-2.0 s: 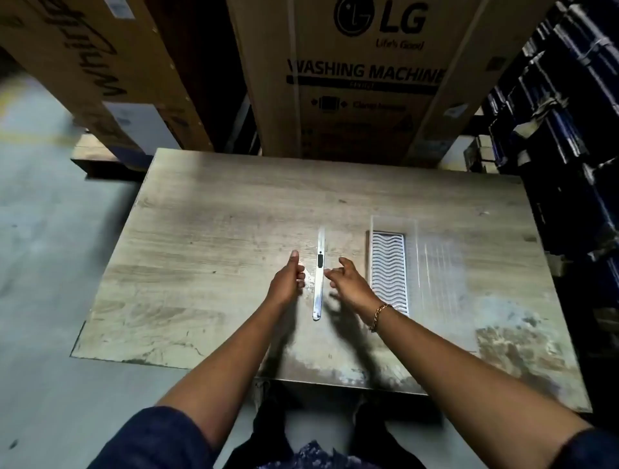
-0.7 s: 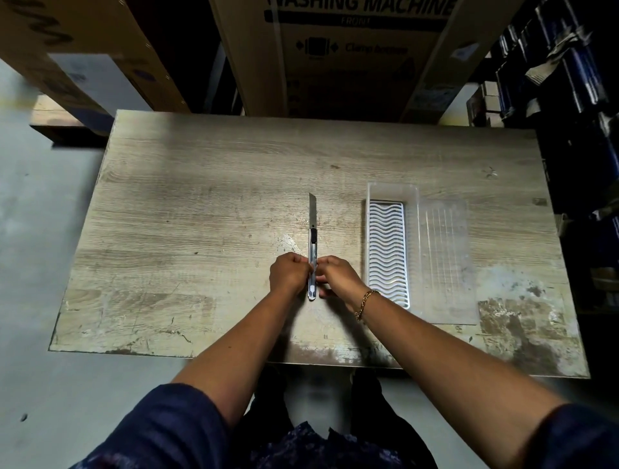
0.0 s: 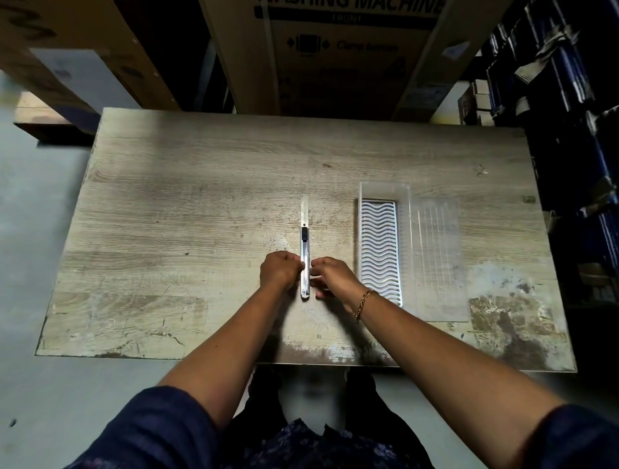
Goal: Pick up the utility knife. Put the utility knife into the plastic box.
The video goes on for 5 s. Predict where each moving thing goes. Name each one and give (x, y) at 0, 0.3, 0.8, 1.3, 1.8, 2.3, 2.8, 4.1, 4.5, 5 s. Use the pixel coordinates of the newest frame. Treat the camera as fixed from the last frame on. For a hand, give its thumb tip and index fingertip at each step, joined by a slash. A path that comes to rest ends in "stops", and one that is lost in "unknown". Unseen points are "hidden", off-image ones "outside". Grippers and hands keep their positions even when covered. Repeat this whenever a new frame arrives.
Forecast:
silver utility knife: (305, 259) (306, 255) (314, 233) (320, 224) (323, 227) (324, 227) (323, 224) (327, 221) (335, 223) (371, 233)
left hand: (302, 266)/(301, 262) (302, 264)/(303, 258) (311, 245)/(314, 236) (317, 238)/(322, 223) (319, 237)/(324, 222) (320, 239)/(326, 222) (319, 234)/(325, 219) (323, 232)/(329, 216) (329, 232)/(335, 217) (359, 221)/(370, 222)
right hand: (312, 271)/(308, 266) (314, 263)/(310, 255) (317, 208)/(316, 206) (315, 191)/(317, 189) (319, 205)/(319, 198) (321, 217)/(321, 206) (319, 232)/(319, 214) (335, 217)/(331, 213) (342, 218)/(336, 213) (378, 228)/(370, 223)

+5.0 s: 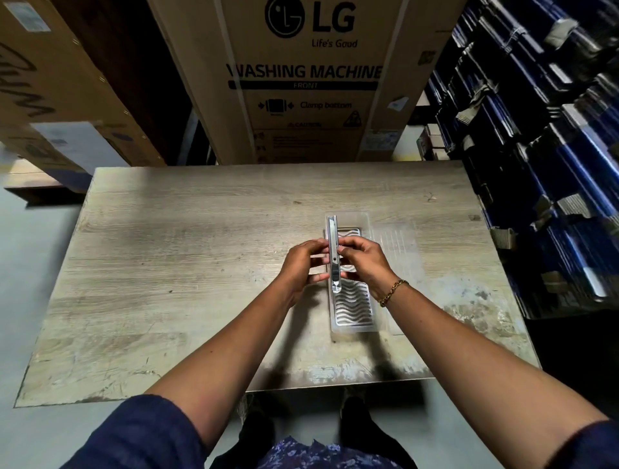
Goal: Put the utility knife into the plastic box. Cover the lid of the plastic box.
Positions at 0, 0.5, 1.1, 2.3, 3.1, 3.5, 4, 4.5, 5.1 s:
silver utility knife: (334, 254) (349, 266) (348, 277) stops
left hand: (322, 244)/(332, 245) (333, 238)/(353, 255) (344, 244)/(365, 268) (344, 241)/(369, 274) (344, 241)/(352, 260) (339, 238)/(354, 256) (384, 241)/(385, 256) (423, 261)/(404, 277) (415, 264)/(405, 281)
right hand: (339, 249)/(333, 245) (362, 263)/(350, 256) (355, 268)/(344, 276) (342, 264)/(337, 277) (347, 260)/(339, 273) (352, 253)/(343, 267) (411, 253)/(403, 255) (435, 294)/(436, 304) (434, 297)/(433, 305)

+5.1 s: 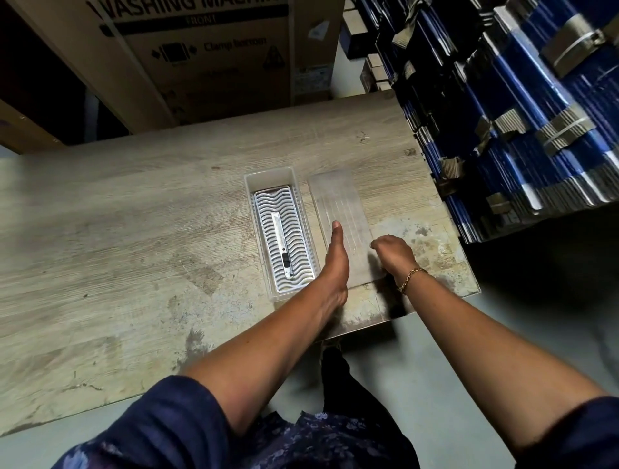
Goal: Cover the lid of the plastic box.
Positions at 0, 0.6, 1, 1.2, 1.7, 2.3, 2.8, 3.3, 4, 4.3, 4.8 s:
clear plastic lid: (346, 226) (341, 182) (292, 172) (284, 188) (287, 223) (285, 229) stops
left hand: (340, 217)/(341, 234) (312, 185)/(321, 199) (254, 193)/(281, 204) (271, 229)/(264, 220) (269, 270)/(260, 250) (268, 276)/(258, 256) (268, 279)/(259, 260) (275, 290)/(266, 278) (269, 269)/(259, 263) (262, 241)/(260, 247) (259, 245)/(257, 247)
right hand: (373, 245)/(375, 252) (373, 215)/(368, 206) (332, 203)/(327, 193) (321, 217)/(318, 208) (320, 250)/(318, 240) (318, 255)/(316, 245) (316, 260)/(316, 250) (313, 279)/(316, 266) (314, 259)/(317, 244) (306, 228)/(306, 232) (308, 228)/(306, 230)

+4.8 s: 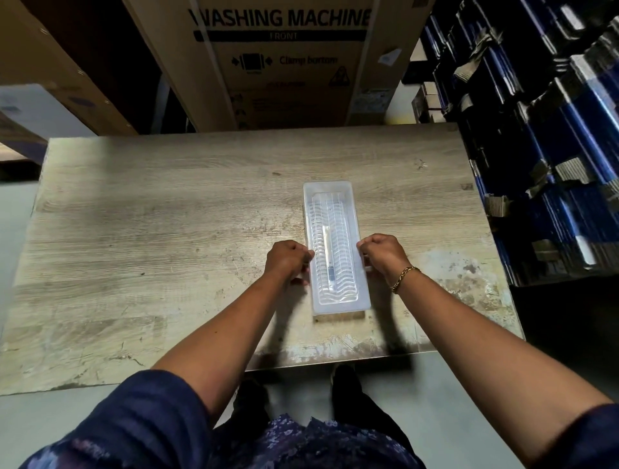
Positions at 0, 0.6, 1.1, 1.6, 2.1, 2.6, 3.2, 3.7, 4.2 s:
left hand: (311, 255)/(308, 256) (309, 258)/(309, 196) (307, 258)/(309, 195) (312, 260)/(310, 203) (316, 289)/(310, 221) (317, 288)/(311, 222) (319, 312)/(313, 241) stops
right hand: (360, 246)/(358, 248) (356, 256)/(343, 191) (356, 259)/(343, 193) (354, 261)/(345, 193) (368, 291)/(356, 221) (367, 292)/(357, 218) (363, 312)/(350, 238) stops

